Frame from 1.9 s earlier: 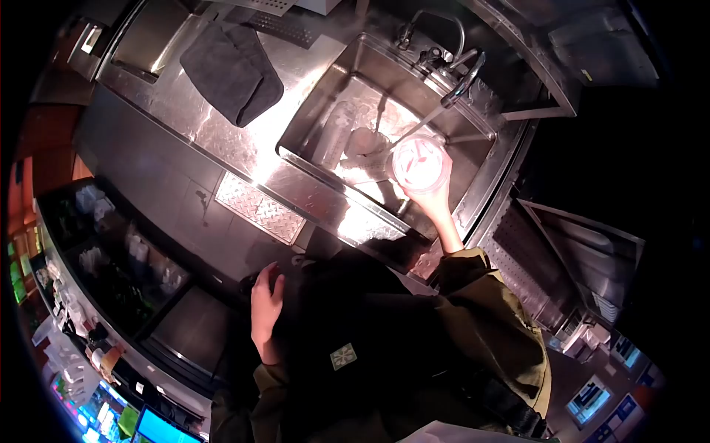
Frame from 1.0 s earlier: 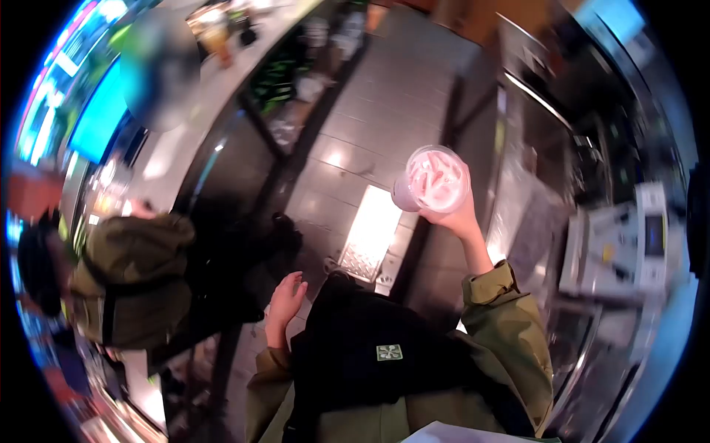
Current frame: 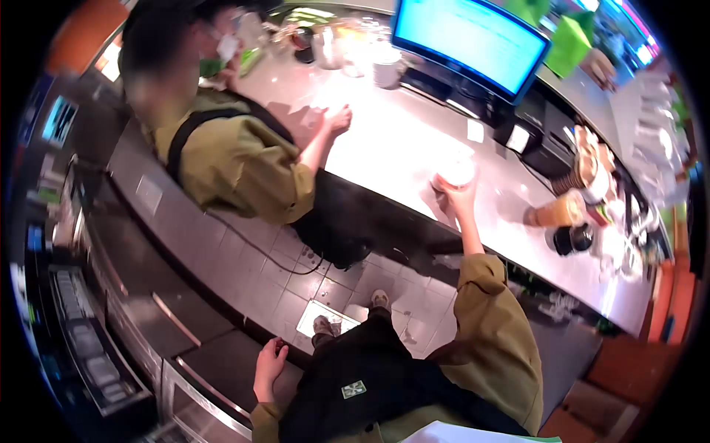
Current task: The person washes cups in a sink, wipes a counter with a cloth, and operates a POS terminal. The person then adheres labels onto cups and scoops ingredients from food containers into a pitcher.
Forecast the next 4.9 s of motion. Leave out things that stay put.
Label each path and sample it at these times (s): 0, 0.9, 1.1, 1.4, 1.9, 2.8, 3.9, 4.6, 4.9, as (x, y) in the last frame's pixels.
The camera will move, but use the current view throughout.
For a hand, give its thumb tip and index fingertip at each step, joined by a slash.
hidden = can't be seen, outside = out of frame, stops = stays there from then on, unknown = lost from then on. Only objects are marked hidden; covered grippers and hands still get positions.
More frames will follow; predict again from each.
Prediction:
clear shaker cup: (255, 422) (255, 422) (255, 422) (255, 422) (252, 422) (255, 414) (238, 423) (238, 436) (213, 418)
left hand: (287, 347)/(281, 340) outside/(234, 442) outside (225, 442)/(227, 439) (231, 425)/(236, 426) (220, 408)/(223, 409) (217, 428)/(213, 427) outside (202, 428)/(198, 432)
right hand: (439, 180)/(467, 159) (203, 420)/(199, 418) (196, 439)/(195, 437) (205, 440)/(207, 433) (192, 433)/(193, 432) outside (176, 441)/(179, 442) (217, 438)/outside (190, 431)/(197, 435)

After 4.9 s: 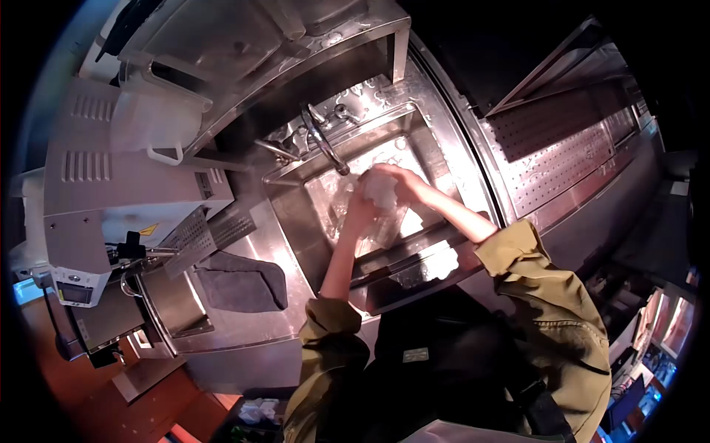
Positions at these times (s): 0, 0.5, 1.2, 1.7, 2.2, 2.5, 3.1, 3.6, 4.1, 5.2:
clear shaker cup: (379, 188) (382, 181) (349, 186) (344, 189) (349, 191) (374, 175) (350, 195) (357, 200) (370, 215) (361, 197)
left hand: (380, 201)/(371, 173) (370, 179)/(359, 169) (325, 228)/(328, 223) (327, 234)/(330, 228) (334, 240)/(336, 234) (332, 246)/(334, 239) (339, 249)/(340, 243) (356, 231)/(331, 215) (377, 208)/(373, 212) (362, 195)/(373, 199)
right hand: (383, 167)/(368, 171) (384, 173)/(380, 160) (359, 188)/(351, 163) (347, 190)/(344, 170) (357, 191)/(340, 167) (390, 178)/(376, 158) (359, 197)/(336, 182) (368, 195)/(353, 182) (428, 200)/(415, 206) (429, 228)/(422, 218)

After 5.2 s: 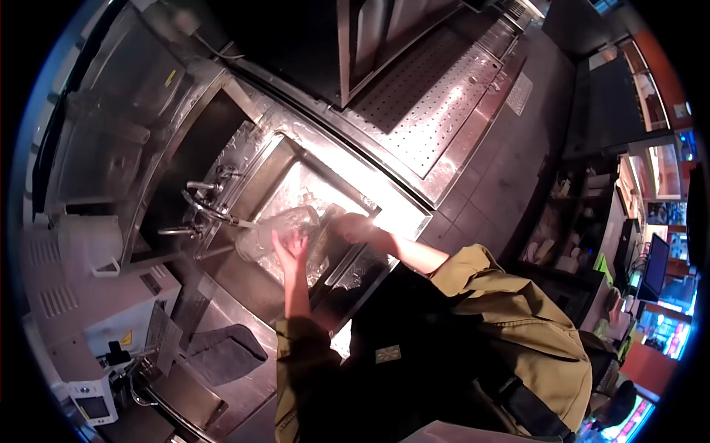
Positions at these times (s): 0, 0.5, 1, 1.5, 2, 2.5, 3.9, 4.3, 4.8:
clear shaker cup: (277, 234) (323, 177) (410, 65) (405, 60) stops
clear shaker cup: (328, 240) (328, 240) (328, 240) (324, 235) (274, 218) (281, 229) (278, 221) (286, 238) (270, 226)
left hand: (270, 232)/(285, 231) (309, 229)/(328, 220) (287, 236)/(289, 236) (303, 233)/(305, 235) (283, 236)/(279, 233) (258, 304)/(246, 295) (266, 302)/(263, 295) (273, 295)/(271, 288) (281, 296)/(278, 289)
right hand: (341, 231)/(332, 225) (325, 196)/(333, 155) (405, 58)/(411, 46) (417, 117)/(422, 104) (271, 223)/(252, 213) (279, 226)/(253, 221) (287, 208)/(264, 200) (289, 236)/(258, 231) (277, 223)/(254, 216)

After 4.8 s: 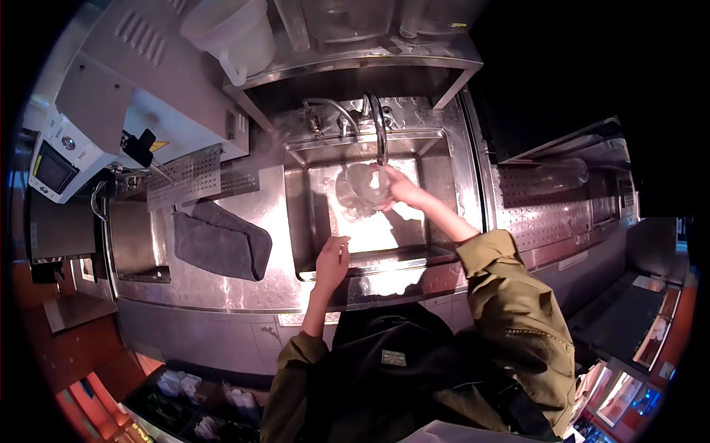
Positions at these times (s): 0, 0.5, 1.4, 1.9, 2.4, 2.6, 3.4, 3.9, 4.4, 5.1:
clear shaker cup: (367, 185) (367, 189) (407, 220) (542, 175) (536, 175) stops
clear domed shaker lid: hidden hidden hidden hidden hidden hidden (386, 207) (370, 212) (337, 204) (329, 204)
left hand: (345, 247)/(347, 240) (353, 235)/(341, 214) (405, 212)/(419, 224) (361, 208)/(364, 210) (364, 218)/(356, 213) (369, 226)/(364, 216) (365, 211)/(367, 205) (358, 208)/(360, 204) (344, 212)/(343, 208) (334, 217)/(332, 216)
right hand: (392, 192)/(376, 168) (381, 188)/(371, 168) (413, 232)/(426, 203) (543, 175)/(560, 167) (542, 182)/(556, 176) (530, 198)/(542, 196) (396, 202)/(390, 198) (378, 203)/(378, 201) (374, 206)/(378, 192) (376, 203)/(367, 201)

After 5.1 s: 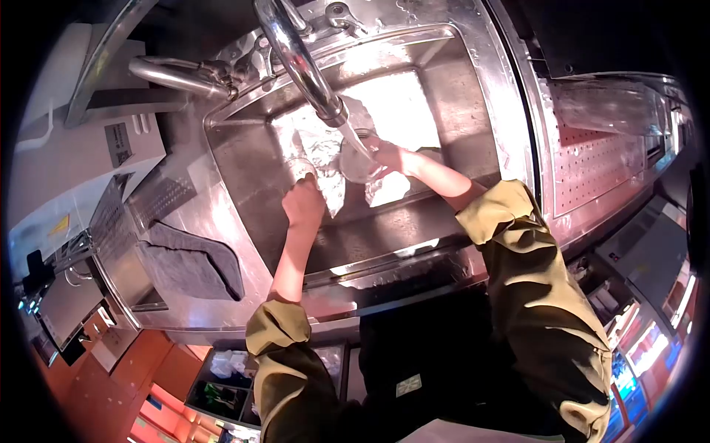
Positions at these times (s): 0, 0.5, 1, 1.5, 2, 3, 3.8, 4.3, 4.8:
clear domed shaker lid: (298, 173) (304, 181) (351, 204) (337, 263) (687, 168) (652, 112) stops
clear domed shaker lid: (361, 158) (369, 167) (419, 150) (347, 148) (487, 136) (689, 169) hidden hidden hidden
small clear shaker cap: hidden hidden hidden hidden hidden hidden (408, 106) (403, 138) (349, 164)
left hand: (311, 189)/(308, 187) (317, 194)/(315, 191) (342, 203)/(345, 194) (317, 253)/(312, 240) (674, 133)/(679, 151) (562, 144)/(559, 149) (417, 114)/(418, 98) (384, 133)/(400, 138) (369, 169)/(354, 159)
right hand: (367, 154)/(354, 153) (376, 154)/(364, 147) (423, 157)/(418, 135) (368, 175)/(352, 155) (383, 214)/(390, 179) unknown

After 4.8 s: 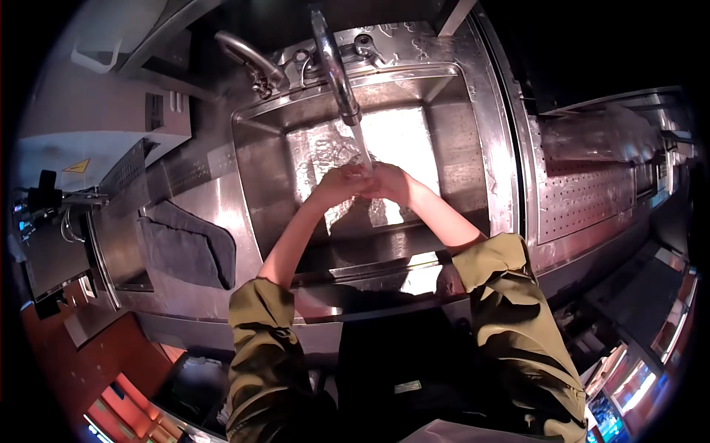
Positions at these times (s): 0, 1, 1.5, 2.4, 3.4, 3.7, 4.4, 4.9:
small clear shaker cap: (353, 177) (343, 184) (296, 200) (619, 190) (640, 128) stops
small clear shaker cap: hidden (389, 76) (393, 104) (671, 210) (660, 147) stops
dark grey cloth: (188, 246) (188, 246) (188, 246) (188, 246) (188, 246) (188, 246) (252, 286) (621, 276)
left hand: (371, 183)/(358, 174) (356, 180)/(337, 186) (302, 203)/(292, 188) (618, 228)/(624, 176) (664, 276)/(666, 236) (392, 212)/(382, 201) (239, 277)/(238, 255) (612, 269)/(614, 250)
right hand: (362, 187)/(357, 182) (374, 76)/(387, 53) (377, 113)/(396, 81) (662, 210)/(673, 202) unknown

